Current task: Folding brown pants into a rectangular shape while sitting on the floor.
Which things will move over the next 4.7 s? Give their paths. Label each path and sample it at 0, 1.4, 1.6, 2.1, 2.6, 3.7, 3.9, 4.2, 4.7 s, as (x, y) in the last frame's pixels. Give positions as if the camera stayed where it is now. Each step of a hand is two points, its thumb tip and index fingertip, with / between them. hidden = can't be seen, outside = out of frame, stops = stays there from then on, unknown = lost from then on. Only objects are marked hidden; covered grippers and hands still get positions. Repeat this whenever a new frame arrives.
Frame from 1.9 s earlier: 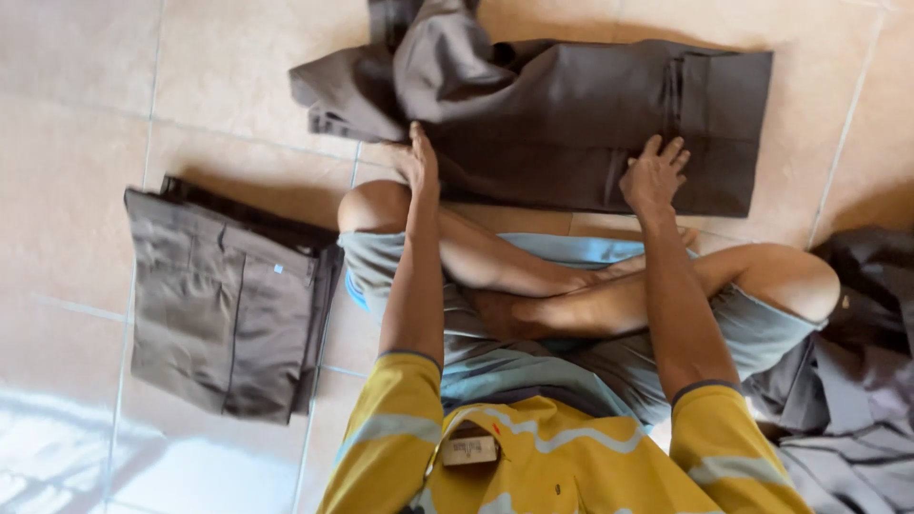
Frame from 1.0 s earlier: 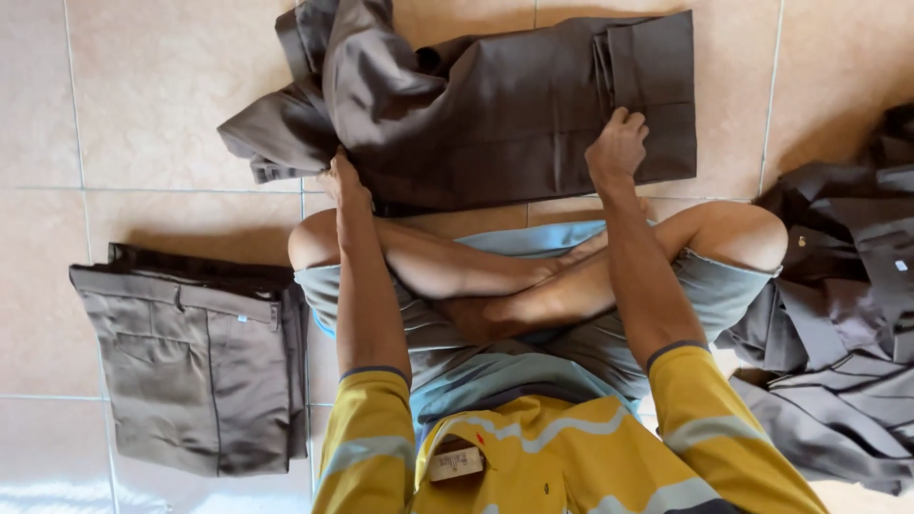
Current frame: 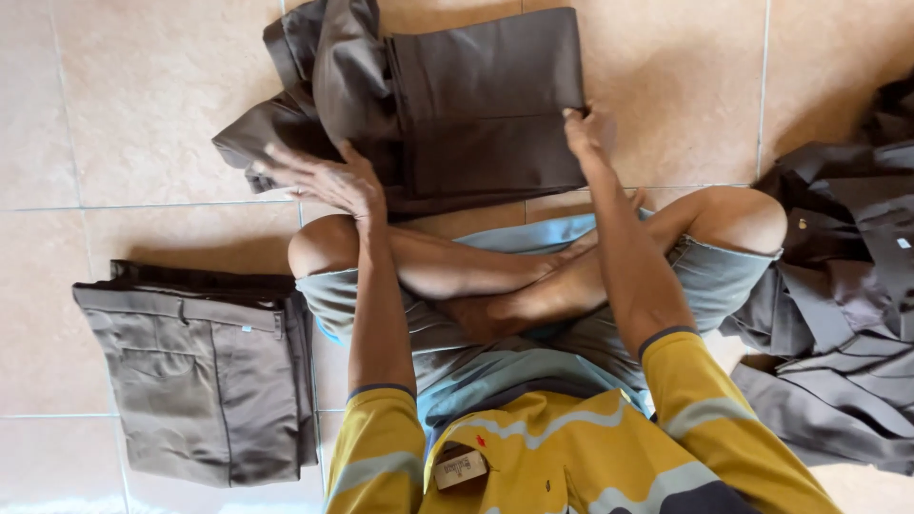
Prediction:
brown pants: (421, 114) (492, 101) (497, 101) (502, 113) (499, 94) (478, 99) (477, 97) (473, 97) (470, 94)
left hand: (342, 136)/(269, 151) (461, 45)/(472, 16) (471, 45)/(471, 39) (467, 119)/(471, 109) outside (402, 54)/(356, 50) (389, 50)/(336, 43) (403, 45)/(367, 23) (511, 96)/(503, 119)
right hand: (578, 104)/(598, 98) (613, 134)/(615, 125) (594, 123)/(600, 125) (570, 146)/(576, 150) (566, 147)/(576, 152) (565, 146)/(576, 152) (564, 146)/(575, 151) (563, 146)/(573, 150) (524, 140)/(525, 123)

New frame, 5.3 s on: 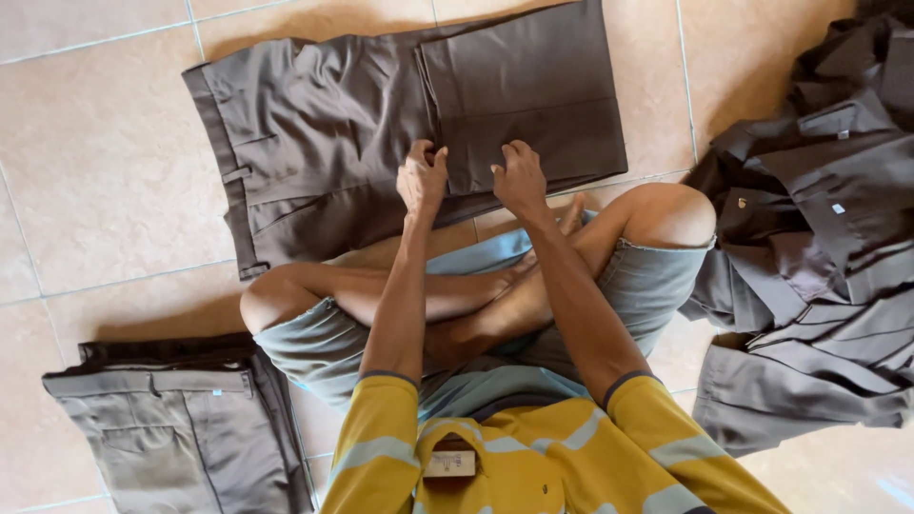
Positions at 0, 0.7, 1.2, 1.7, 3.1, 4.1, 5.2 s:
brown pants: (411, 126) (413, 128) (360, 138) (368, 135) (387, 138) (421, 130) (394, 128)
left hand: (445, 150)/(428, 143) (432, 171)/(392, 134) (368, 174)/(334, 143) (395, 161)/(383, 163) (480, 200)/(488, 197) (351, 190)/(342, 192) (466, 216)/(402, 185)
right hand: (494, 166)/(504, 148) (485, 176)/(507, 134) (493, 142)/(494, 124) (548, 107)/(569, 107) (477, 143)/(488, 132) (524, 119)/(531, 123) (517, 103)/(518, 92)

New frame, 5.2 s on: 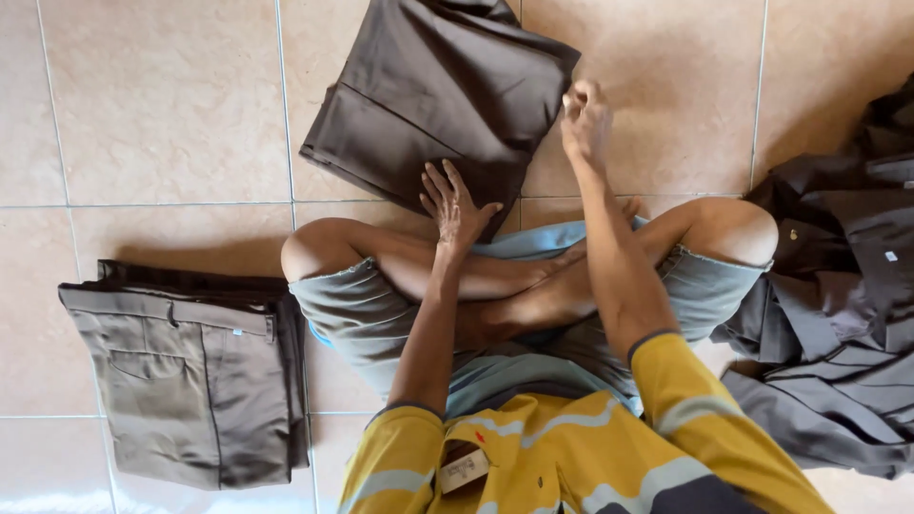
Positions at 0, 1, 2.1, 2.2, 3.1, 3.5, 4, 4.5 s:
brown pants: (443, 103) (451, 106) (454, 93) (448, 88) (463, 35) (462, 86) stops
left hand: (499, 205)/(442, 162) (504, 207)/(444, 163) (413, 122)/(370, 109) (383, 116)/(317, 102) (435, 18)/outside (520, 162)/(520, 144) (507, 211)/(503, 179) (372, 161)/(346, 156)
right hand: (569, 101)/(572, 89) (600, 66)/(604, 68) (533, 146)/(551, 147) (528, 146)/(542, 153) outside (563, 93)/(551, 92) (540, 141)/(561, 126) (529, 138)/(560, 137)

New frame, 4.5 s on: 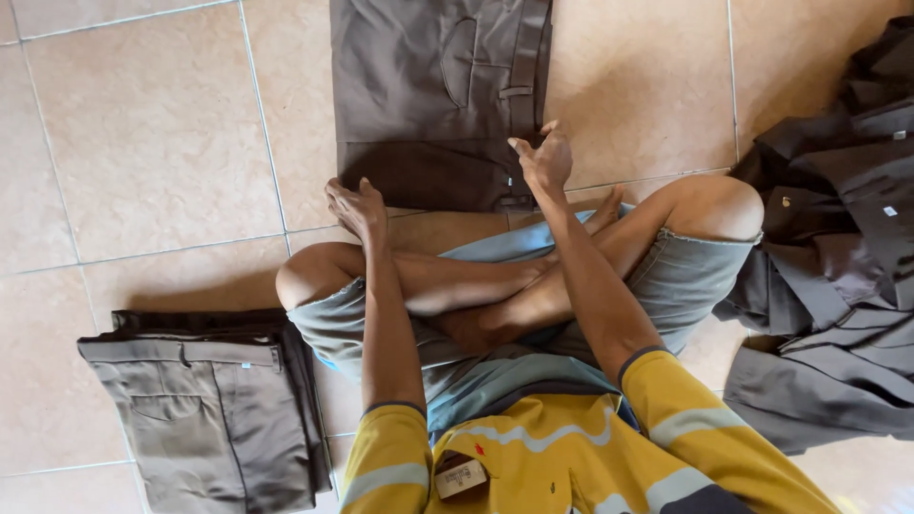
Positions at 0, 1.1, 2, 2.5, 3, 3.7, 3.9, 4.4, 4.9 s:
brown pants: (440, 100) (467, 101) (472, 91) (463, 89) (456, 90) (431, 106) (427, 98) (439, 93) (435, 103)
left hand: (362, 181)/(337, 179) (432, 207)/(418, 214) (389, 106)/(374, 113) (354, 80)/(338, 78) (317, 65)/(273, 74) (358, 159)/(329, 153) (375, 162)/(338, 155) (374, 160)/(349, 162) (372, 160)/(350, 164)
right hand: (512, 139)/(542, 134) (557, 115)/(572, 86) (454, 215)/(453, 194) (453, 211)/(451, 194) (448, 208)/(447, 189) (534, 116)/(558, 110) (537, 114)/(557, 106) (537, 109)/(556, 115) (524, 105)/(556, 95)

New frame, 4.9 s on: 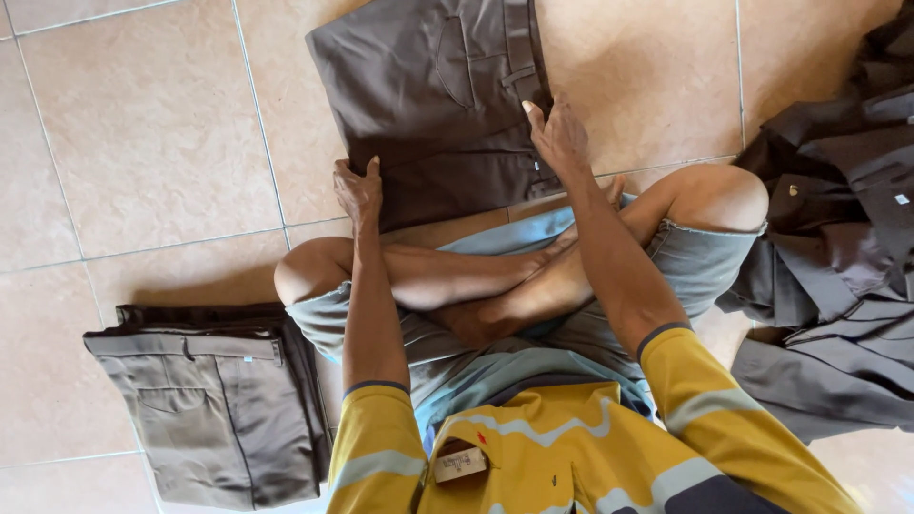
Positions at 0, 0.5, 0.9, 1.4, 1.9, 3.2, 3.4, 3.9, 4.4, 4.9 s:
brown pants: (436, 103) (439, 105) (436, 105) (432, 104) (340, 133) (204, 426) (209, 418) (200, 422) stops
left hand: (374, 160)/(351, 165) (379, 149)/(367, 157) (375, 151)/(361, 150) (364, 148)/(360, 152) (250, 164)/(241, 180) (240, 487)/(244, 489) (249, 478)/(251, 483) (210, 440)/(188, 492) (319, 160)/(248, 160) (817, 24)/outside
right hand: (526, 103)/(559, 92) (522, 97)/(549, 92) (516, 96)/(547, 81) (521, 87)/(530, 70) (418, 49)/(418, 42) (214, 322)/(199, 316) (222, 315)/(208, 308) (207, 278)/(183, 246) (469, 89)/(480, 45) outside

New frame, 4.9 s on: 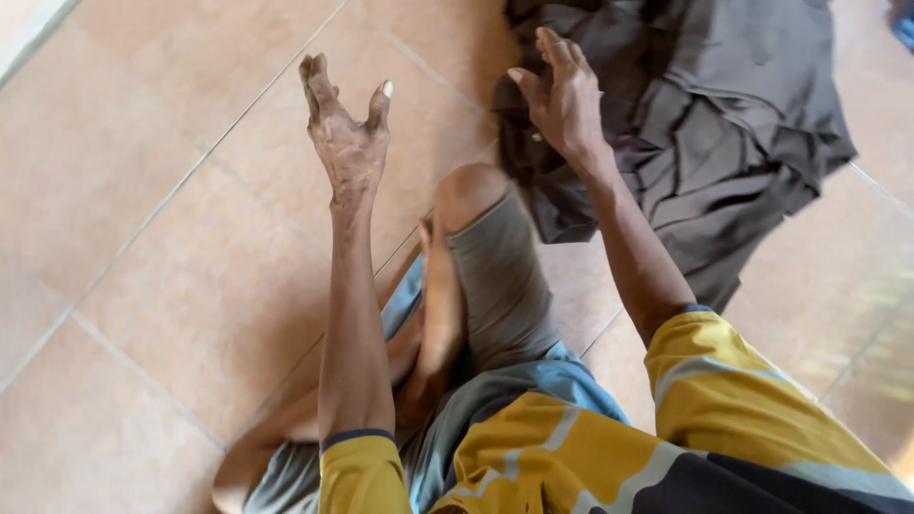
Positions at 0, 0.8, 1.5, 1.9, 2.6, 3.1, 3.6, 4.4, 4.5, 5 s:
brown pants: (743, 93) (743, 93) (712, 92) (673, 103) (537, 92) (217, 228) (280, 233) (88, 342) (126, 318) (248, 267)
left hand: (385, 83)/(320, 59) (643, 137)/(642, 89) (649, 131)/(595, 96) (562, 133)/(555, 94) (340, 147)/(311, 99) (175, 326)/(181, 326) (290, 335)/(276, 336) (101, 376)/(87, 377) (153, 360)/(144, 356) (401, 287)/(399, 284)
right hand: (514, 73)/(541, 32) (680, 76)/(780, 66) (620, 162)/(628, 174) (638, 134)/(690, 107) (478, 55)/(473, 40) (244, 225)/(216, 216) (348, 226)/(343, 166) (155, 230)/(124, 234) (225, 200)/(213, 200) (320, 324)/(266, 269)

